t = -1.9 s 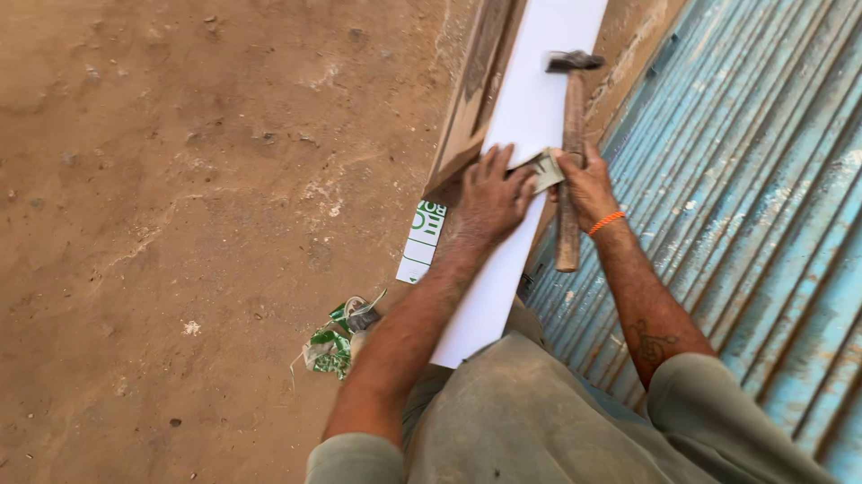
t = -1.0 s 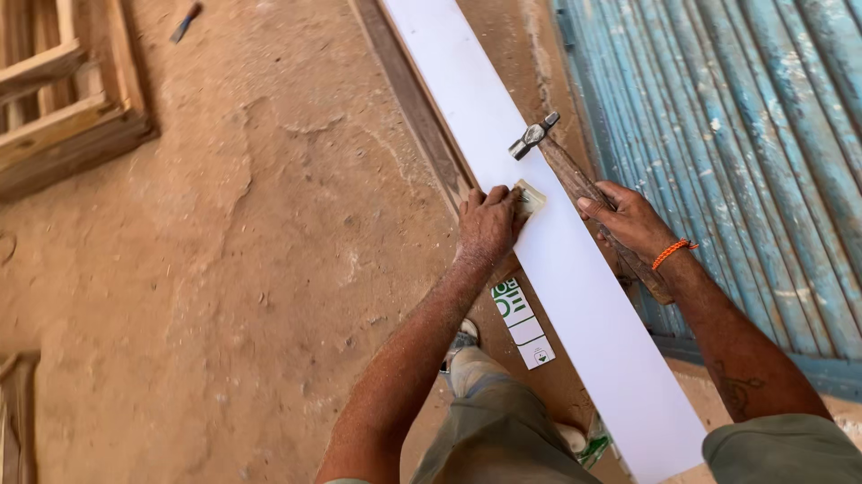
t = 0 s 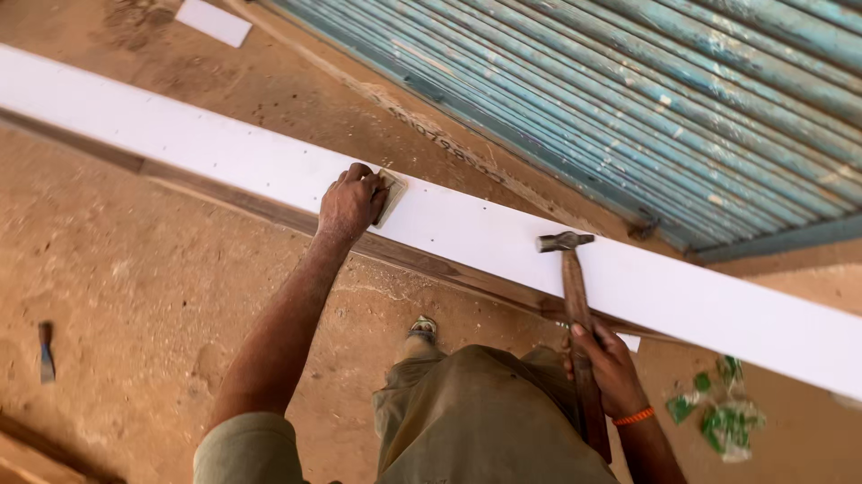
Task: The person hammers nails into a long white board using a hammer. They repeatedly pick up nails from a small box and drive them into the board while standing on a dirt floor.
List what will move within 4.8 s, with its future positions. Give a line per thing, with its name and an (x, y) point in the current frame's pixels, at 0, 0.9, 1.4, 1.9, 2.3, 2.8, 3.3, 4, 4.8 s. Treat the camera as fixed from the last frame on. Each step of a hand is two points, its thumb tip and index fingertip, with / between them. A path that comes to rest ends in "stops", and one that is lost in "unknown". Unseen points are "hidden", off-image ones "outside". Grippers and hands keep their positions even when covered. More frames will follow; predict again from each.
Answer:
wooden-handled hammer: (578, 309) (534, 328) (537, 302) (605, 325) (539, 286) (511, 293) (500, 290) (519, 306) (595, 288)
small box of nails: (387, 196) (372, 191) (372, 191) (372, 191) (375, 195) (400, 201) (409, 198) (401, 209) (401, 209)
left hand: (383, 191)/(379, 180) (439, 253)/(447, 246) (490, 256)/(492, 251) (479, 254)/(484, 247) (374, 208)/(371, 190) (399, 202)/(397, 189) (409, 198)/(405, 189) (486, 223)/(493, 211) (567, 244)/(569, 240)
right hand: (580, 330)/(571, 328) (517, 341)/(527, 337) (521, 334)/(556, 304) (565, 360)/(606, 341) (525, 329)/(560, 295) (503, 325)/(535, 287) (502, 333)/(521, 296) (508, 350)/(540, 311) (580, 326)/(620, 291)

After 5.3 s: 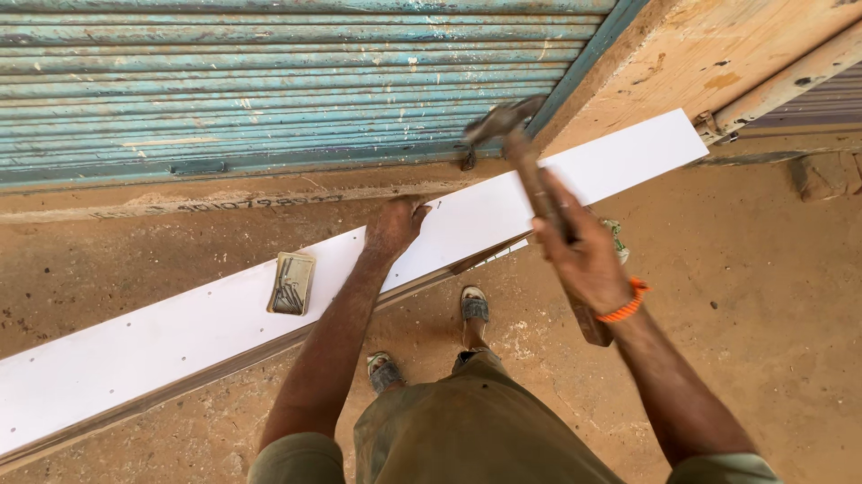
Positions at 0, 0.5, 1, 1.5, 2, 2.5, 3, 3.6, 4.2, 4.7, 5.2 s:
wooden-handled hammer: (536, 188) (509, 218) (486, 226) (511, 228) (490, 240) (501, 263) (519, 266) (574, 242) (522, 211) (527, 216) (510, 209)
small box of nails: (292, 284) (292, 284) (287, 286) (351, 266) (356, 281) (343, 277) stops
left hand: (427, 212)/(424, 204) (404, 213)/(396, 211) (294, 290)/(286, 283) (351, 272)/(352, 264) (352, 287)/(356, 278) (347, 280)/(341, 268) (432, 228)/(434, 218) (470, 177)/(470, 176) (470, 193)/(472, 188) (469, 195)/(472, 188) (344, 271)/(334, 269)
right hand: (539, 227)/(558, 178) (503, 240)/(516, 188) (489, 247)/(495, 200) (504, 248)/(516, 203) (504, 280)/(498, 234) (511, 304)/(512, 256) (521, 299)/(530, 258) (565, 275)/(588, 235) (531, 251)/(539, 206) (542, 253)/(546, 211) (527, 241)/(533, 194)

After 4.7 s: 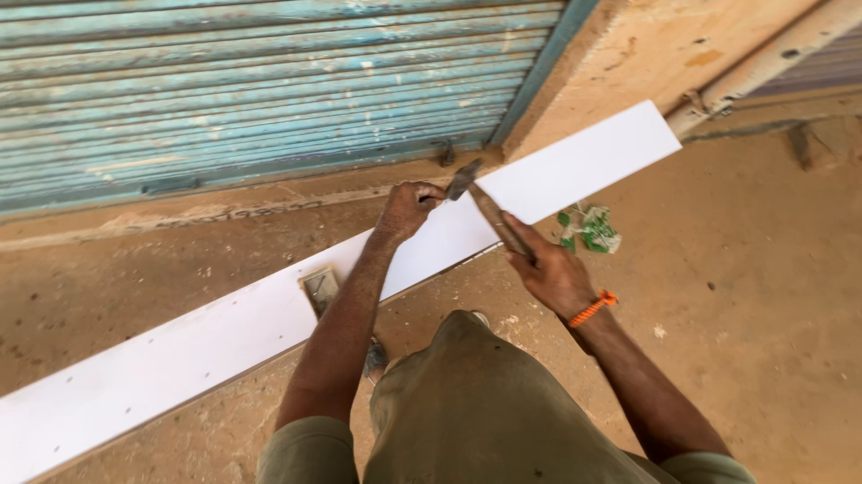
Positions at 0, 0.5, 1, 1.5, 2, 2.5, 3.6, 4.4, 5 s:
wooden-handled hammer: (496, 219) (477, 214) (477, 220) (493, 220) (523, 203) (522, 193) (602, 202) (531, 179) (543, 196)
left hand: (440, 199)/(443, 191) (314, 287)/(304, 285) (308, 286)/(297, 291) (411, 217)/(411, 210) (450, 189)/(450, 184) (445, 190)/(447, 187) (333, 294)/(328, 287) (323, 287)/(314, 272) (321, 283)/(317, 278)
right hand: (513, 257)/(514, 213) (496, 246)/(499, 198) (496, 258)/(495, 212) (502, 263)/(510, 215) (516, 242)/(538, 192) (521, 237)/(536, 190) (547, 234)/(580, 190) (524, 232)/(549, 186) (520, 241)/(541, 200)

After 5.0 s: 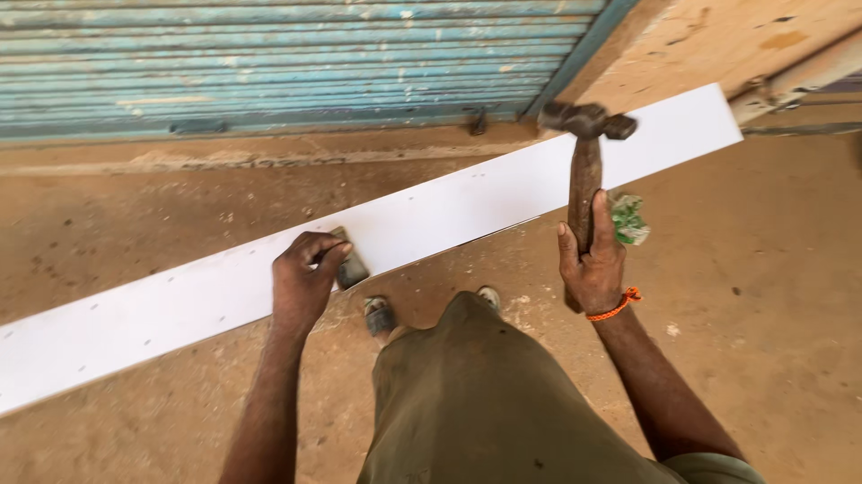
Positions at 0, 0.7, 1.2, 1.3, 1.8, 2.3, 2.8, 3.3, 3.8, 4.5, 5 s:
wooden-handled hammer: (585, 186) (521, 223) (548, 216) (561, 200) (585, 189) (605, 162) (577, 166) (596, 168) (620, 164) (597, 151) (603, 155)
small box of nails: (346, 259) (359, 249) (367, 219) stops
left hand: (346, 251)/(342, 245) (359, 248)/(361, 237) (416, 212)/(416, 197) (457, 200)/(458, 183) (517, 144)/(515, 139) (528, 142)/(526, 140) (522, 144)/(524, 139) (507, 150)/(504, 145) (508, 148)/(508, 143) (368, 244)/(356, 233) (365, 230)/(361, 222)
right hand: (553, 230)/(582, 189) (519, 262)/(536, 218) (551, 252)/(568, 209) (566, 239)/(583, 196) (583, 229)/(605, 192) (592, 210)/(621, 167) (584, 208)/(598, 163) (603, 200)/(635, 159) (613, 198)/(650, 164) (591, 202)/(621, 158) (592, 203)/(622, 166)

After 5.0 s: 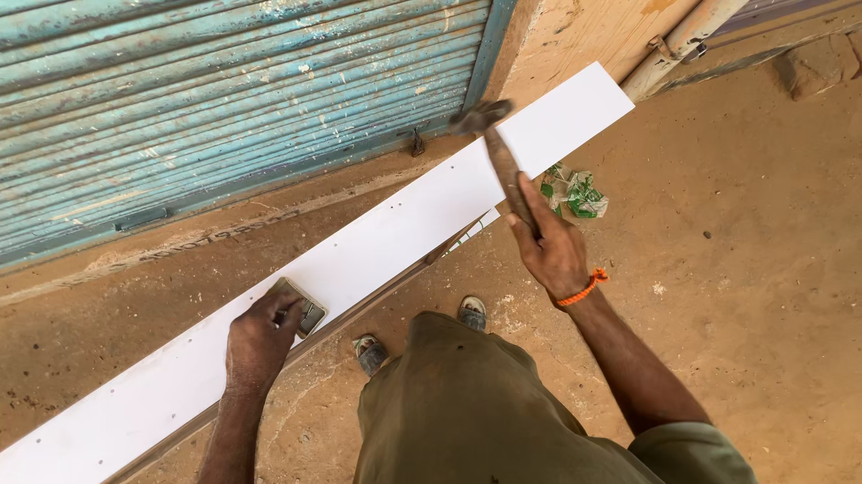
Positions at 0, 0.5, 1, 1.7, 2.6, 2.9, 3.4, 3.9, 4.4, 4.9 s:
wooden-handled hammer: (506, 172) (526, 167) (532, 200) (517, 204) (756, 277) (538, 195) (571, 187) (562, 187) (522, 201) (517, 174)
left hand: (302, 304)/(297, 296) (397, 257)/(396, 245) (458, 192)/(456, 186) (466, 191)/(465, 188) (309, 307)/(297, 296) (322, 302)/(310, 291) (307, 289)/(299, 284) (307, 276)/(304, 267) (399, 209)/(397, 201) (450, 165)/(451, 163)
right hand: (513, 219)/(526, 180) (512, 213)/(529, 174) (525, 239)/(552, 192) (534, 247)/(543, 200) (603, 265)/(650, 232) (546, 253)/(570, 209) (557, 242)/(587, 200) (554, 241)/(582, 201) (523, 251)/(538, 211) (519, 225)/(537, 175)

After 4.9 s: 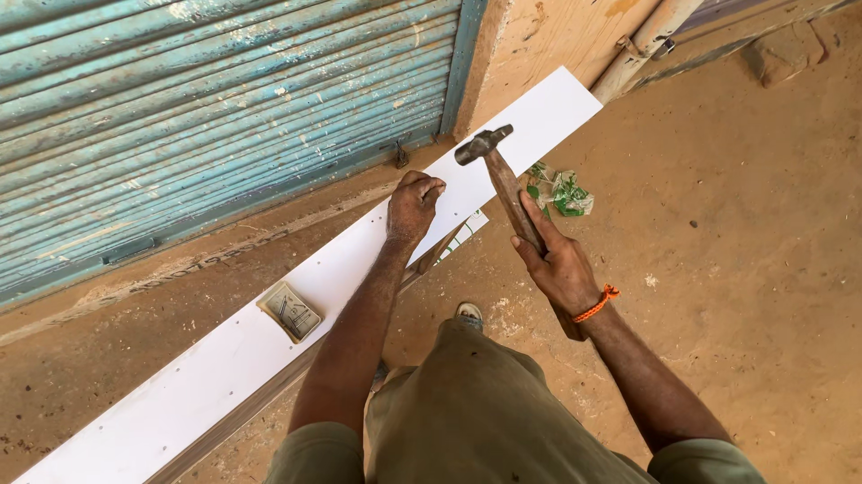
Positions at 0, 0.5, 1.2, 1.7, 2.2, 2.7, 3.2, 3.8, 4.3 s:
wooden-handled hammer: (509, 195) (493, 194) (526, 169) (529, 163) (516, 174) (501, 175) (488, 196) (482, 202) (474, 261)
small box of nails: (290, 311) (290, 311) (296, 305) (251, 340) (242, 342) (283, 289) (283, 306) (232, 347) (259, 332)
left hand: (441, 188)/(442, 186) (441, 192)/(441, 188) (315, 322)/(304, 311) (261, 351)/(254, 346) (242, 347)/(234, 336) (275, 318)/(276, 291) (270, 340)/(272, 333) (213, 379)/(211, 369) (345, 273)/(346, 265)
right hand: (516, 244)/(529, 194) (510, 242)/(510, 198) (529, 217)/(549, 167) (528, 216)/(546, 161) (523, 223)/(537, 175) (503, 228)/(515, 176) (503, 226)/(517, 182) (498, 246)/(498, 201) (478, 294)/(490, 251)

